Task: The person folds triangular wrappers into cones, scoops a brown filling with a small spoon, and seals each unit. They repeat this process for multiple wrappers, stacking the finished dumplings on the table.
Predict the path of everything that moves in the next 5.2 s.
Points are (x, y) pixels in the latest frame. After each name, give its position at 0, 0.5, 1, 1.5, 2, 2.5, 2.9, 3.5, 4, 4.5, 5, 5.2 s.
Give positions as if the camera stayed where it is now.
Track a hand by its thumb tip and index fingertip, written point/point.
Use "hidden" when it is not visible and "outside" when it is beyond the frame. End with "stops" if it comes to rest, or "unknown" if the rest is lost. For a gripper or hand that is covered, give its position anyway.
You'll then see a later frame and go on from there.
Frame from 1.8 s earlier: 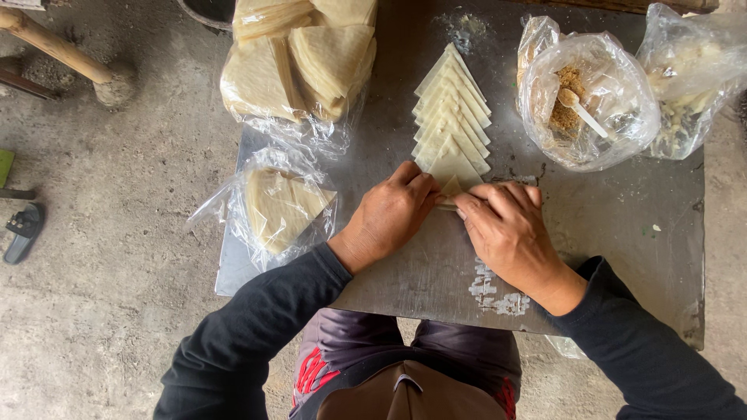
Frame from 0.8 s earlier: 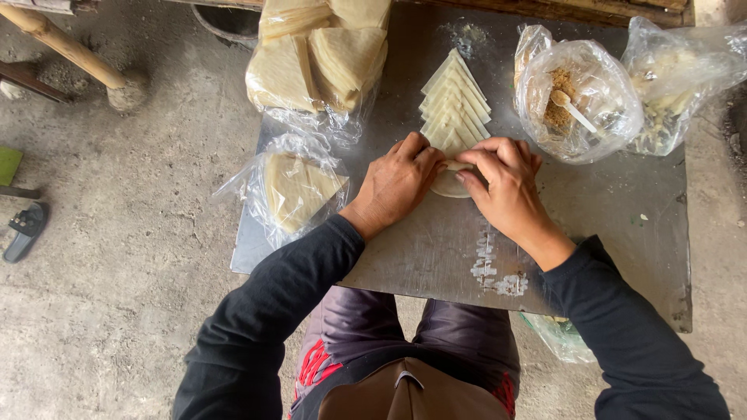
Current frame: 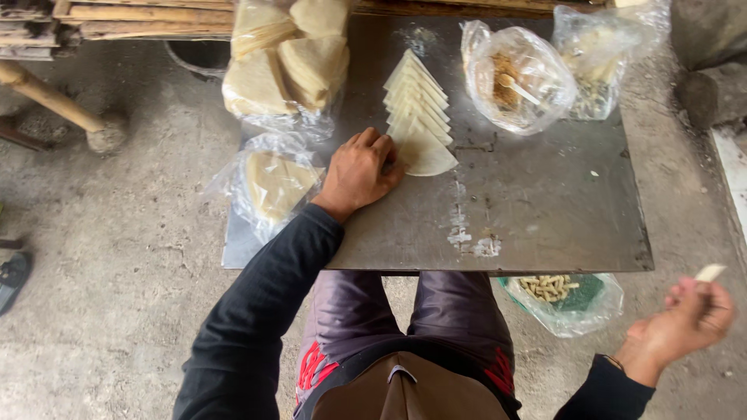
small white plastic spoon: (518, 89) (518, 89) (518, 89) (518, 89) (518, 89) (518, 89) (512, 95) (515, 91) (517, 93) (516, 100) (528, 88) (505, 102)
pale triangular pastry wrapper: (708, 274) (615, 285) hidden hidden hidden hidden hidden hidden hidden hidden hidden hidden
pale triangular pastry wrapper: (425, 154) (425, 154) (425, 154) (407, 145) (412, 142) (411, 161) (418, 166) stops
left hand: (400, 166)/(389, 157) (392, 165)/(382, 158) (390, 157)/(386, 147) (390, 157)/(389, 147) (388, 150)/(390, 147) (396, 176)/(387, 162) (395, 174)/(386, 161) (397, 176)/(389, 164) (396, 175)/(388, 164) (397, 174)/(388, 163) stops
right hand: (694, 274)/(704, 272) (616, 261)/(627, 263) (580, 210)/(589, 196) (419, 160)/(421, 156) (432, 141)/(432, 138) (419, 176)/(415, 169) (521, 108)/(527, 107) (524, 98)/(530, 103) (526, 98)/(525, 96) (522, 100)/(518, 97) (538, 90)/(534, 85) (518, 107)/(512, 106)

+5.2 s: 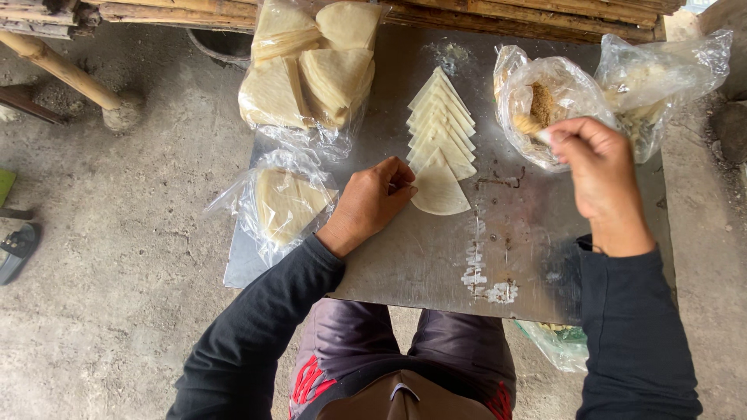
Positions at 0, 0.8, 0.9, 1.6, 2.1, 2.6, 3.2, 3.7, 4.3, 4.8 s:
small white plastic spoon: (540, 133) (451, 189) (449, 190) (451, 189) (579, 130) (553, 127) stops
left hand: (412, 190)/(405, 178) (410, 192)/(404, 180) (410, 192)/(403, 180) (411, 190)/(406, 180) (413, 189)/(405, 178) (410, 190)/(404, 177) (416, 195)/(413, 181) (424, 200)/(422, 184) (427, 204)/(427, 193) (431, 224)/(435, 201)
right hand: (551, 136)/(545, 134) (463, 192)/(455, 185) (467, 194)/(456, 189) (467, 198)/(460, 193) (596, 148)/(592, 144) (474, 210)/(471, 193) (469, 205)/(468, 200) (465, 197)/(457, 190) (446, 210)/(449, 200) (450, 226)/(447, 207)

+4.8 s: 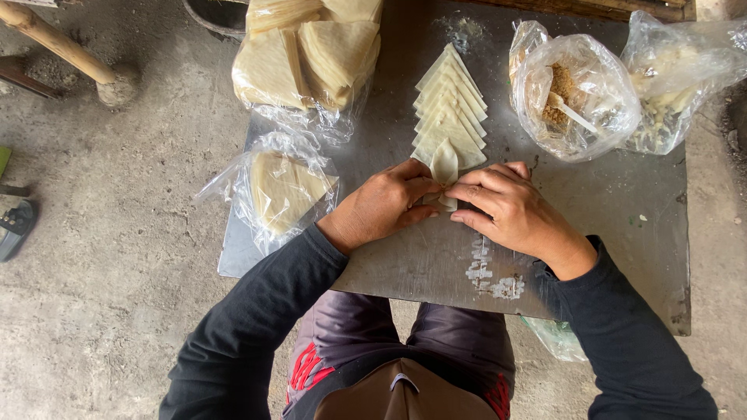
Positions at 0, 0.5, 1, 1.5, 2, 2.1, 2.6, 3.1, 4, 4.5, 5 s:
left hand: (435, 215)/(440, 190) (436, 206)/(438, 187) (436, 210)/(437, 188) (438, 195)/(436, 182) (435, 193)/(435, 178) (436, 205)/(437, 183) (434, 199)/(431, 185) (429, 198)/(425, 185) (430, 191)/(425, 180) (429, 185)/(425, 173) (431, 185)/(425, 171)
right hand: (455, 217)/(452, 196) (454, 217)/(453, 197) (451, 208)/(450, 190) (455, 194)/(453, 186) (457, 196)/(454, 189) (458, 199)/(454, 189) (447, 203)/(450, 188) (440, 205)/(442, 194) (442, 198)/(444, 187) (447, 191)/(449, 180) (449, 192)/(449, 180)

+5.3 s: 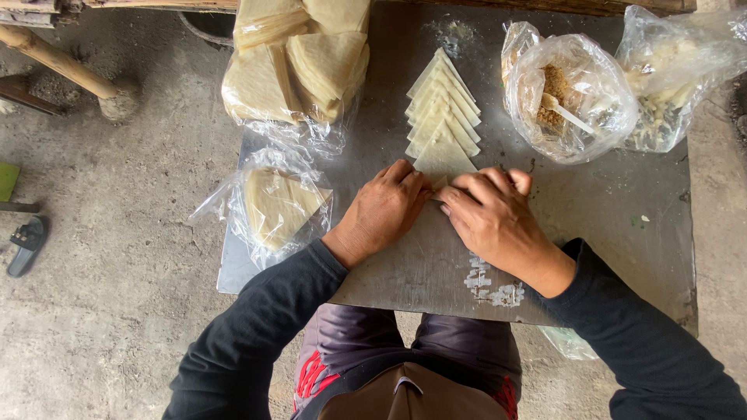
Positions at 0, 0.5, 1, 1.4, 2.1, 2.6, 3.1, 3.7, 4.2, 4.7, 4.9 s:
small white plastic spoon: (566, 114) (566, 114) (566, 114) (566, 114) (566, 114) (566, 114) (564, 111) (563, 110) (585, 104) (456, 167) (450, 166)
pale triangular pastry wrapper: (435, 192) (437, 172) (439, 161) (471, 141) (618, 327) hidden hidden hidden hidden hidden hidden
left hand: (427, 194)/(422, 183) (416, 178)/(418, 164) (412, 178)/(419, 160) (411, 165)/(407, 151) (409, 164)/(403, 158) (409, 166)/(402, 157) (407, 168)/(396, 150) (406, 177)/(398, 160) (408, 172)/(398, 155) stops
right hand: (445, 212)/(445, 193) (439, 199)/(447, 151) (456, 174)/(448, 156) (492, 144)/(487, 133) (625, 308)/(633, 308) outside (564, 116)/(570, 112) (570, 107)/(568, 108) (598, 109)/(594, 104) (477, 165)/(474, 162) (470, 168)/(470, 164)

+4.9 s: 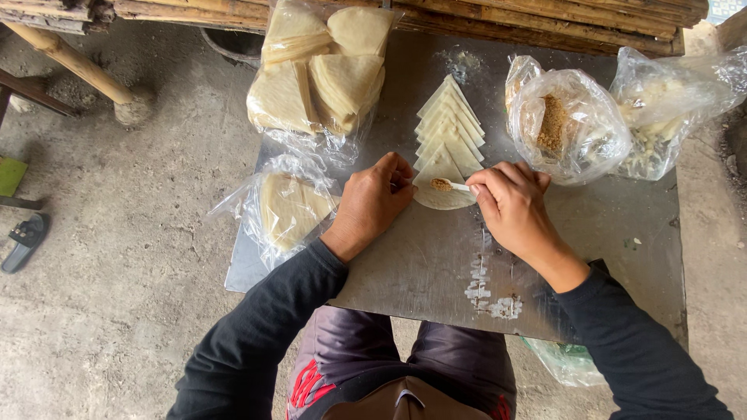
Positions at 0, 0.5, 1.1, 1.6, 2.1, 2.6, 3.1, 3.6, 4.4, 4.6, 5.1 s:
small white plastic spoon: (456, 186) (455, 186) (568, 140) stops
left hand: (411, 188)/(403, 172) (413, 188)/(407, 172) (417, 186)/(413, 175) (424, 187)/(426, 177) (432, 192)/(434, 177) (431, 195)/(435, 183) (426, 227)/(435, 206) (431, 220)/(434, 201) (436, 206)/(435, 185) (437, 202)/(433, 189) (434, 206)/(427, 195)
right hand: (473, 189)/(473, 186) (484, 197)/(478, 189) (588, 156)/(587, 148) (473, 203)/(468, 191) (474, 192)/(463, 183) (458, 200)/(461, 186) (452, 231)/(448, 215) (448, 230)/(447, 213) (453, 208)/(454, 196) (450, 214)/(449, 205) (445, 215)/(448, 202)

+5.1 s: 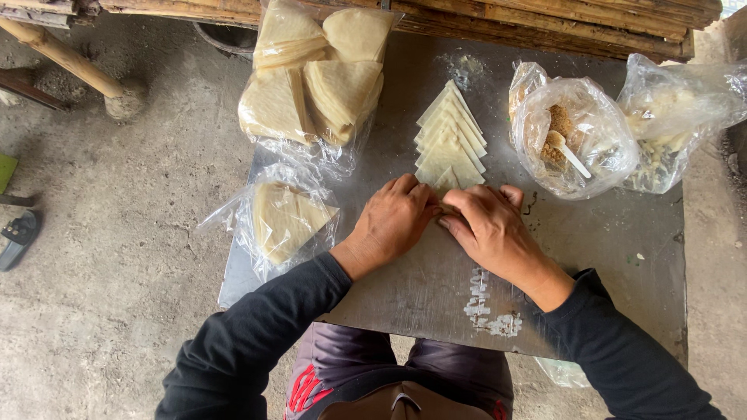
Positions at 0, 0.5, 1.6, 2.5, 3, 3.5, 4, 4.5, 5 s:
small white plastic spoon: (568, 153) (568, 153) (568, 153) (568, 153) (568, 153) (568, 153) (568, 153) (570, 143) (582, 135)
pale triangular pastry wrapper: (446, 197) (444, 192) (441, 198) (455, 181) (718, 265) (610, 357) hidden hidden hidden
pale triangular pastry wrapper: (451, 166) (451, 166) (451, 166) (451, 166) (451, 166) (451, 166) (464, 167) (449, 176) (446, 192)
left hand: (434, 209)/(427, 198) (438, 200)/(431, 185) (436, 200)/(430, 188) (418, 176)/(425, 158) (422, 170)/(419, 155) (427, 163)/(407, 155) (432, 160)/(419, 153) (419, 169)/(417, 156) (419, 181)/(414, 160)
right hand: (445, 220)/(448, 206) (446, 209)/(449, 195) (450, 206)/(453, 198) (454, 194)/(462, 170) (694, 276)/(708, 276) (612, 330)/(615, 332) outside (576, 149)/(585, 142) (584, 138)/(586, 141)

